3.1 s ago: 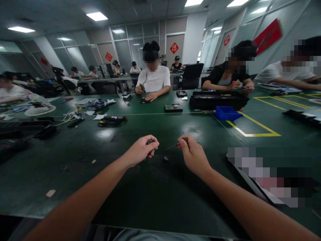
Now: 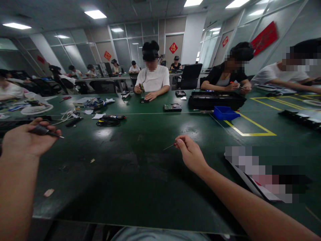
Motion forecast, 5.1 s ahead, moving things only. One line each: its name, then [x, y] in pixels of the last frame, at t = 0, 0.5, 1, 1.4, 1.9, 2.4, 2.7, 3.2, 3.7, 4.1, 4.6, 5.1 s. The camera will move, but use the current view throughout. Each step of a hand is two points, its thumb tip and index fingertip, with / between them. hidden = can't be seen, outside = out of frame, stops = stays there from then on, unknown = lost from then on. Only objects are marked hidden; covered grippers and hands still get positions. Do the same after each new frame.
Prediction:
black cylindrical device with metal rim: [44, 131] [138, 134] [159, 146] stops
left hand: [36, 127]/[43, 123] [139, 130]/[143, 123] [160, 150]/[164, 143] stops
right hand: [179, 140]/[175, 142] [178, 139]/[176, 142] [174, 142]/[174, 149] [184, 137]/[180, 137] [183, 137]/[180, 137] [179, 138]/[179, 142] [178, 140]/[179, 144] [181, 140]/[176, 135] [184, 135]/[179, 137] [187, 132]/[184, 137] [180, 138]/[177, 139] [182, 137]/[179, 139]

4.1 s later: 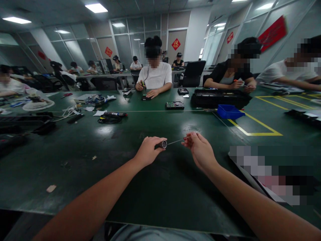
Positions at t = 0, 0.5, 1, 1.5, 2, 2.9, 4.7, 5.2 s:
left hand: [164, 148]/[168, 140] [164, 148]/[168, 140] [164, 149]/[168, 140] [165, 149]/[168, 141] [163, 145]/[164, 136] [184, 161]/[184, 157] unknown
right hand: [191, 130]/[187, 135] [183, 136]/[180, 137] [185, 135]/[182, 137] [186, 135]/[183, 137] [187, 135]/[184, 136] [190, 133]/[186, 135] [187, 134]/[183, 136] [186, 134]/[183, 136]

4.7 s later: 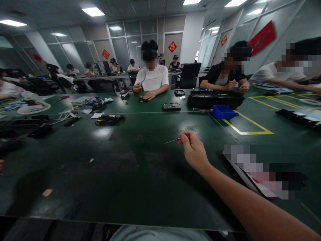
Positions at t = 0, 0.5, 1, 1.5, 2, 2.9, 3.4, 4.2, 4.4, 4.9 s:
black cylindrical device with metal rim: hidden hidden [33, 140] [121, 130] [155, 145] stops
right hand: [182, 135]/[179, 136] [182, 135]/[179, 137] [181, 136]/[178, 137] [181, 136]/[178, 138] [177, 139]/[175, 139] [180, 138]/[177, 137] [178, 139]/[175, 138] [174, 142]/[176, 146] [176, 143]/[174, 141] [179, 140]/[173, 135]

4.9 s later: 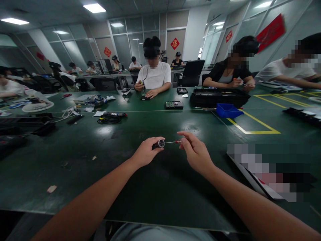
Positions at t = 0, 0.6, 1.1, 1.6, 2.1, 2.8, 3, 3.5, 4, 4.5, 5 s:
small red-handled screwdriver: [177, 142] [177, 142] [178, 140] [178, 139] [177, 139] [177, 142] [176, 139] [179, 139] [179, 140] [181, 138] [182, 136]
black cylindrical device with metal rim: [159, 144] [159, 145] [160, 144] [159, 145] [159, 144] [158, 145] [158, 144] [159, 144] [159, 146] [150, 136] hidden
small round connector insert: hidden hidden hidden hidden hidden hidden hidden hidden [164, 147] [173, 149] hidden
left hand: [162, 148]/[165, 139] [163, 149]/[166, 140] [161, 148]/[166, 141] [163, 149]/[166, 140] [162, 149]/[165, 140] [162, 148]/[165, 141] [162, 148]/[164, 140] [162, 148]/[165, 141] [162, 150]/[165, 144] [158, 133]/[157, 134] [174, 153]/[175, 149]
right hand: [182, 138]/[176, 134] [182, 137]/[178, 135] [186, 131]/[183, 136] [184, 134]/[181, 136] [180, 135]/[178, 139] [181, 137]/[177, 139] [181, 136]/[178, 135] [186, 132]/[183, 135] [184, 134]/[181, 137] [187, 133]/[183, 134] [189, 132]/[185, 133]

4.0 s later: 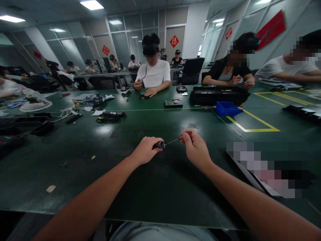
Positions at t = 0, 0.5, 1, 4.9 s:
black cylindrical device with metal rim: [159, 145] [150, 135] hidden hidden
small round connector insert: [164, 146] [173, 148] hidden hidden
left hand: [161, 149]/[164, 143] [157, 132]/[157, 133] [174, 151]/[175, 147] unknown

